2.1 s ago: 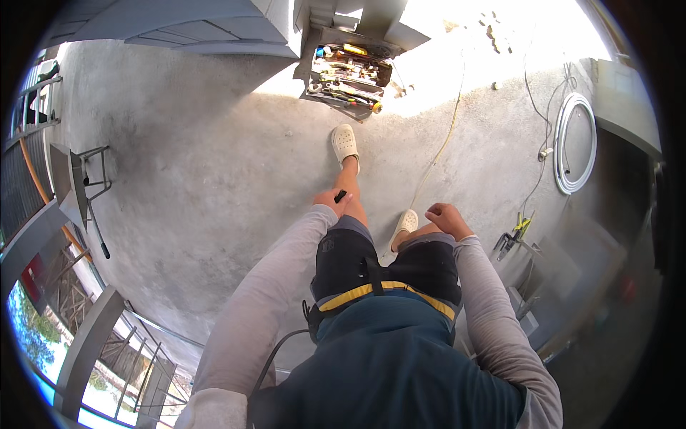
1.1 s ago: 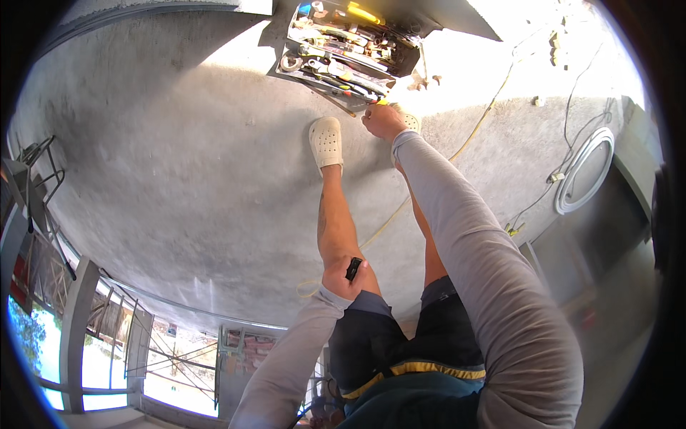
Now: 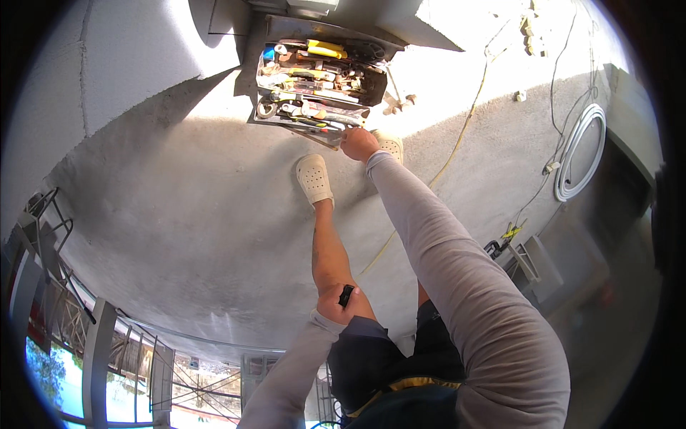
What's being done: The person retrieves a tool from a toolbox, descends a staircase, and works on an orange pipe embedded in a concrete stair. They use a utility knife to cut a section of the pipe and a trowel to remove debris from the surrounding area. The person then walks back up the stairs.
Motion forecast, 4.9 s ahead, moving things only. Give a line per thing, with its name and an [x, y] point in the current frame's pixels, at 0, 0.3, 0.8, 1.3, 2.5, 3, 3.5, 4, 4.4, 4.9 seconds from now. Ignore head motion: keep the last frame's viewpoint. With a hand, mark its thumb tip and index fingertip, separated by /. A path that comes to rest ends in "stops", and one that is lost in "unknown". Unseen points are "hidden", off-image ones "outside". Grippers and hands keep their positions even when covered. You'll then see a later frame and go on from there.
black lighter: [345, 296] [348, 298] [343, 299] [339, 300] [338, 301] [340, 302] [342, 307] [331, 309] [319, 280] [379, 191]
needle-nose pliers with green and black handles: hidden hidden [309, 121] [309, 121] [309, 121] [309, 121] [297, 120] [315, 147] [351, 206] [592, 266]
left hand: [357, 290]/[348, 296] [358, 292]/[348, 299] [355, 293]/[342, 302] [350, 294]/[337, 303] [349, 295]/[334, 306] [350, 297]/[335, 308] [351, 301]/[341, 308] [339, 303]/[333, 303] [328, 274]/[325, 280] [413, 171]/[387, 195]
right hand: [344, 143]/[346, 138] [346, 137]/[351, 130] [331, 109]/[341, 93] [336, 116]/[338, 109] [346, 134]/[346, 129] [323, 134]/[331, 127] [292, 131]/[292, 118] [290, 127]/[293, 124] [346, 207]/[349, 190] [561, 277]/[550, 252]

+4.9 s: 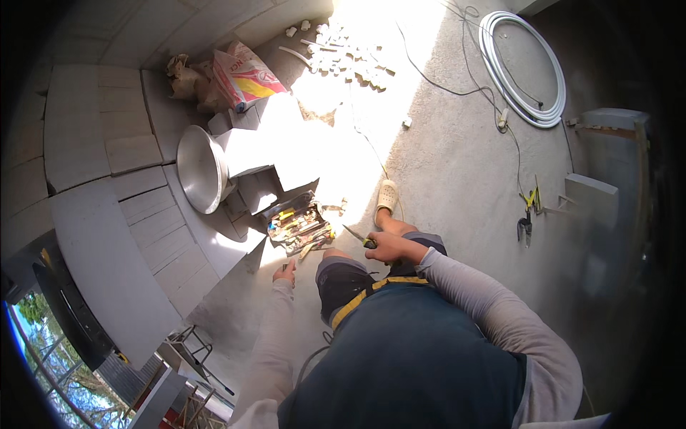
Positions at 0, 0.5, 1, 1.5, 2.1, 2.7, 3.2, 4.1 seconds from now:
black lighter: [285, 268] [387, 99] outside hidden hidden hidden hidden hidden
needle-nose pliers with green and black handles: [362, 239] [474, 33] outside hidden outside outside outside hidden
left hand: [292, 257]/[294, 267] [477, 36]/[481, 55] outside outside outside outside outside [200, 23]/[204, 19]
right hand: [366, 255]/[370, 244] [471, 54]/[474, 39] outside unknown

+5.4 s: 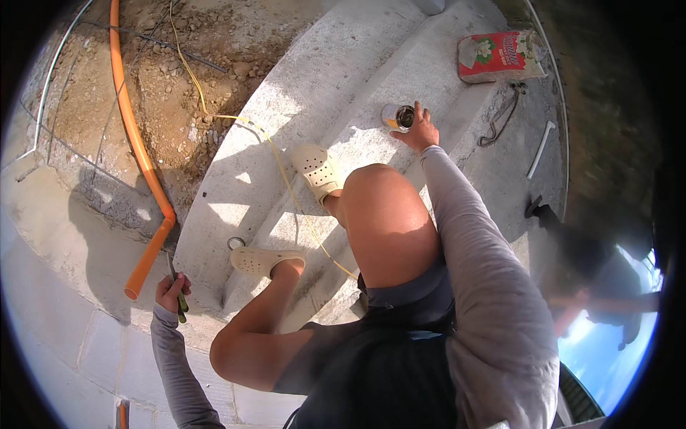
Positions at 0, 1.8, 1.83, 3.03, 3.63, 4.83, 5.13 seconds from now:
needle-nose pliers with green and black handles: [177, 287] [182, 300] [183, 300] [195, 291] [184, 298] [186, 294] [188, 293]
open tin can of pipe cement: [399, 118] [164, 299] [165, 299] [175, 288] [171, 293] [167, 289] [169, 287]
small paintbrush with dark handle: [408, 116] [142, 312] [141, 312] [133, 268] [159, 306] [124, 290] [126, 295]
left hand: [179, 275]/[185, 285] [178, 303]/[160, 289] [178, 303]/[161, 289] [188, 295]/[177, 279] [186, 299]/[167, 284] [182, 295]/[168, 285] [184, 294]/[170, 284]
right hand: [394, 134]/[419, 103] [134, 314]/[132, 305] [131, 314]/[129, 305] [132, 270]/[130, 258] [160, 305]/[156, 304] [118, 295]/[121, 284] [128, 297]/[125, 294]

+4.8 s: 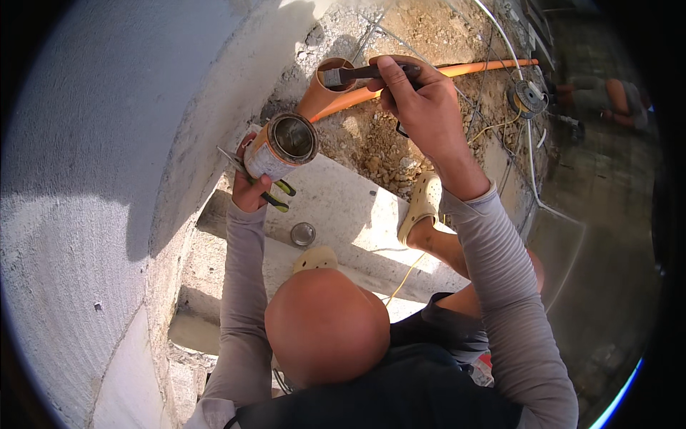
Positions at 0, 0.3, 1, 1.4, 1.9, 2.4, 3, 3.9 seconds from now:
black lighter: [403, 129] hidden hidden hidden hidden [459, 157] hidden hidden
needle-nose pliers with green and black handles: [253, 178] [255, 181] [318, 156] [307, 162] [277, 163] [276, 158] [282, 161] [281, 165]
open tin can of pipe cement: [281, 147] [283, 151] [347, 143] [336, 149] [313, 153] [305, 132] stops
small paintbrush with dark handle: [364, 73] [351, 72] [342, 70] [376, 65] [348, 157] [393, 112] [344, 70] [355, 80]
left hand: [267, 178]/[254, 133] [268, 181]/[256, 136] [317, 156]/[337, 109] [307, 162]/[328, 117] [292, 181]/[299, 119] [291, 163]/[284, 112] [296, 164]/[288, 116] [285, 163]/[290, 121]
right hand: [381, 63]/[373, 70] [352, 76]/[347, 67] [340, 56]/[356, 59] [441, 51]/[426, 54] [361, 171]/[356, 150] [459, 94]/[441, 99] [370, 61]/[357, 63] [381, 91]/[381, 78]

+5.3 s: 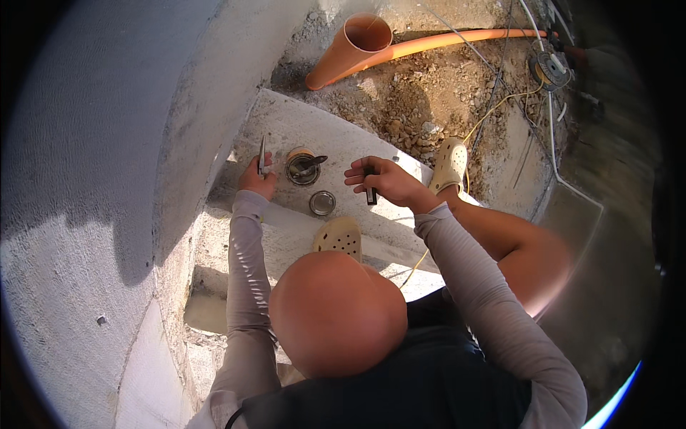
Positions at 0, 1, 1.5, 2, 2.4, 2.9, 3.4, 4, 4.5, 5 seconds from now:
black lighter: [371, 189] [417, 91] [426, 37] [486, 132] [407, 43] [466, 81] [560, 86] hidden hidden hidden
needle-nose pliers with green and black handles: [262, 161] [350, 211] [350, 209] [350, 210] [350, 206] [349, 209] [346, 208] [351, 200] [290, 168] hidden
left hand: [273, 171]/[268, 155] [360, 229]/[361, 227] [358, 228]/[362, 225] [358, 228]/[360, 222] [357, 225]/[361, 221] [357, 227]/[361, 221] [353, 227]/[359, 216] [353, 219]/[356, 215] [308, 168]/[303, 179] unknown
right hand: [359, 176]/[353, 167] [425, 88]/[416, 79] [431, 28]/[421, 25] [491, 116]/[476, 110] [421, 30]/[423, 38] [473, 71]/[459, 68] [564, 95]/[550, 91] [508, 295]/[506, 291] [539, 267]/[540, 270] [577, 126]/[564, 132]

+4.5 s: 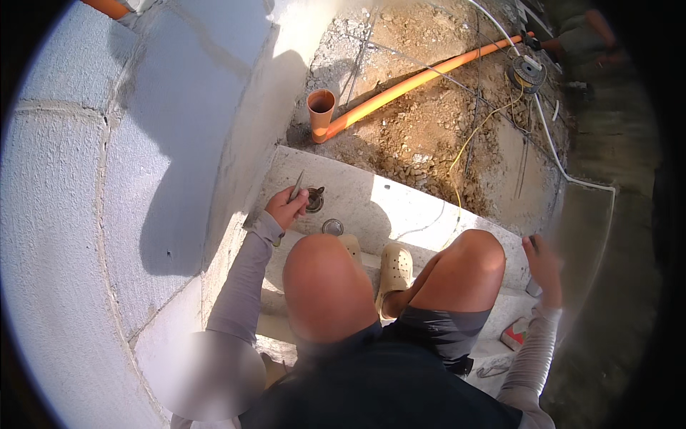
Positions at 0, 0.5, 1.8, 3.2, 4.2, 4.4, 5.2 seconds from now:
black lighter: hidden hidden [411, 100] hidden hidden [393, 74] [356, 95]
needle-nose pliers with green and black handles: [294, 193] [223, 33] [249, 148] [209, 198] [217, 197] [218, 196] [221, 202]
left hand: [304, 191]/[304, 200] outside [262, 136]/[271, 110] [229, 172]/[233, 163] [237, 179]/[240, 166] [237, 182]/[239, 168] [237, 192]/[233, 172]
right hand: [522, 243]/[528, 248] [509, 102]/[502, 113] [404, 97]/[396, 97] [401, 71]/[407, 79] [393, 72]/[392, 71] [391, 74]/[389, 70] [360, 86]/[359, 98]

